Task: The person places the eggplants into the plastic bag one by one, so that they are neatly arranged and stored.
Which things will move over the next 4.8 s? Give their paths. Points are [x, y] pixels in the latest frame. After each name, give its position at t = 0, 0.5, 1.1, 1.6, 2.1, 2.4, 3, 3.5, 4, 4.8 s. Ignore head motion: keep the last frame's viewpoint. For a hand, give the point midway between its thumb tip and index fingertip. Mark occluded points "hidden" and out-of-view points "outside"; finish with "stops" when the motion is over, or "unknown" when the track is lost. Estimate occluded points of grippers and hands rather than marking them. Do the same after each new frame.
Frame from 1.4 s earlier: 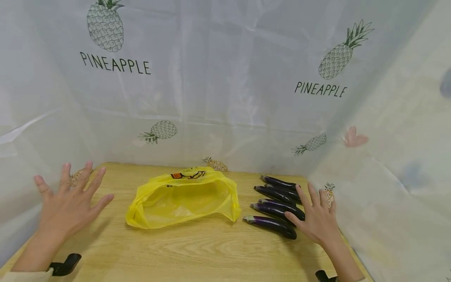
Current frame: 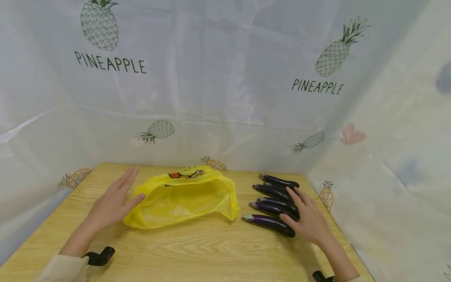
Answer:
dark purple eggplant: [271, 222] [271, 222] [271, 222] [271, 222] [271, 222] [270, 223] [270, 224] [271, 224] [269, 218] [263, 200]
left hand: [138, 183] [142, 183] [144, 185] [143, 190] [141, 195] [141, 197] [145, 196] [147, 194] [152, 192] [154, 189]
right hand: [286, 203] [284, 205] [280, 211] [278, 217] [278, 223] [277, 228] [278, 230] [277, 230] [278, 225] [270, 209]

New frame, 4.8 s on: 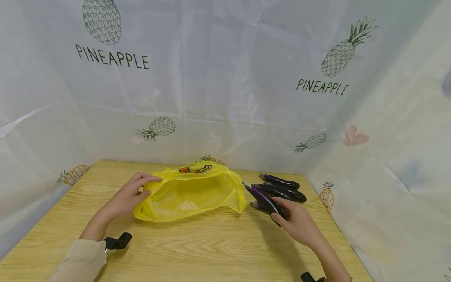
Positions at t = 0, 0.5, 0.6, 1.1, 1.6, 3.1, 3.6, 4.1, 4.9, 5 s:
dark purple eggplant: [266, 200] [250, 194] [246, 192] [234, 190] [229, 187] [221, 186] stops
right hand: [273, 209] [256, 202] [253, 200] [241, 197] [233, 193] [224, 191] stops

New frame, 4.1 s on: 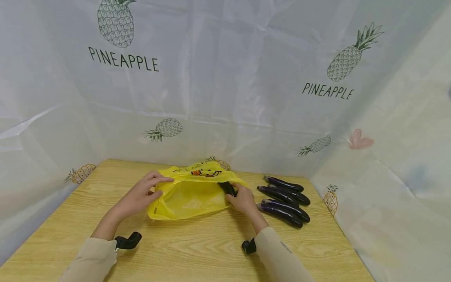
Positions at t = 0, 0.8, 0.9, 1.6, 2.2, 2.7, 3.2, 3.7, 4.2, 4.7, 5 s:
right hand: [230, 191] [231, 192] [231, 192] [253, 194] [284, 207] [292, 215] [291, 218] [291, 222] stops

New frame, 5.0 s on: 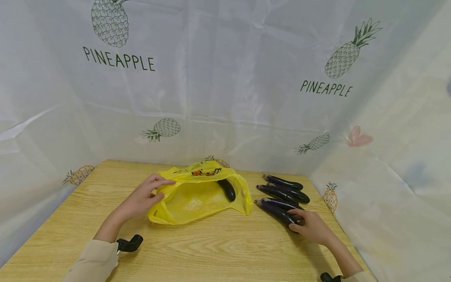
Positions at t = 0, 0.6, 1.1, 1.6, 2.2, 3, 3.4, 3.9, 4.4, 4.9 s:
dark purple eggplant: [279, 213] [277, 204] [268, 202] [258, 199] [250, 198] [240, 197] [235, 194] [230, 193] [224, 191] [221, 190]
right hand: [291, 223] [288, 215] [278, 212] [268, 210] [259, 208] [248, 206] [243, 203] [237, 200] [230, 198] [226, 197]

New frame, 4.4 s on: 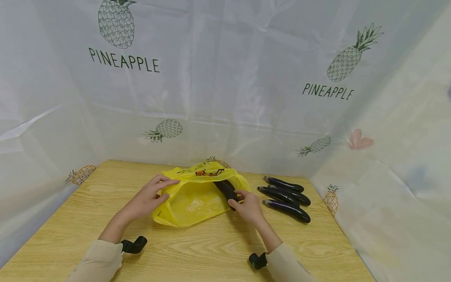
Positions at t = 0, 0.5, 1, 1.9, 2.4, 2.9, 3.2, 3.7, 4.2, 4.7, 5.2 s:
right hand: [232, 199] [228, 199] [227, 200] [226, 197] [225, 194] [225, 194] [226, 194] [228, 195] [243, 193] [271, 196] [295, 205]

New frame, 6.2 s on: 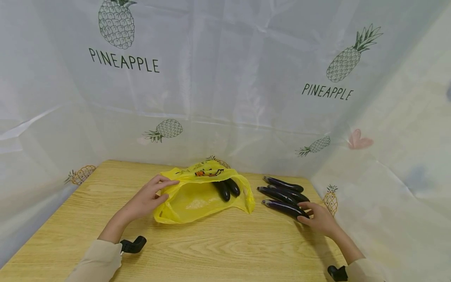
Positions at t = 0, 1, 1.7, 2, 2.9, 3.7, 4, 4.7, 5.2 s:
dark purple eggplant: [286, 208] [287, 209] [285, 210] [285, 210] [281, 204] [265, 200] [258, 200] [243, 198] [230, 197]
right hand: [300, 215] [300, 218] [299, 219] [298, 219] [294, 215] [280, 210] [273, 209] [258, 207] [244, 206]

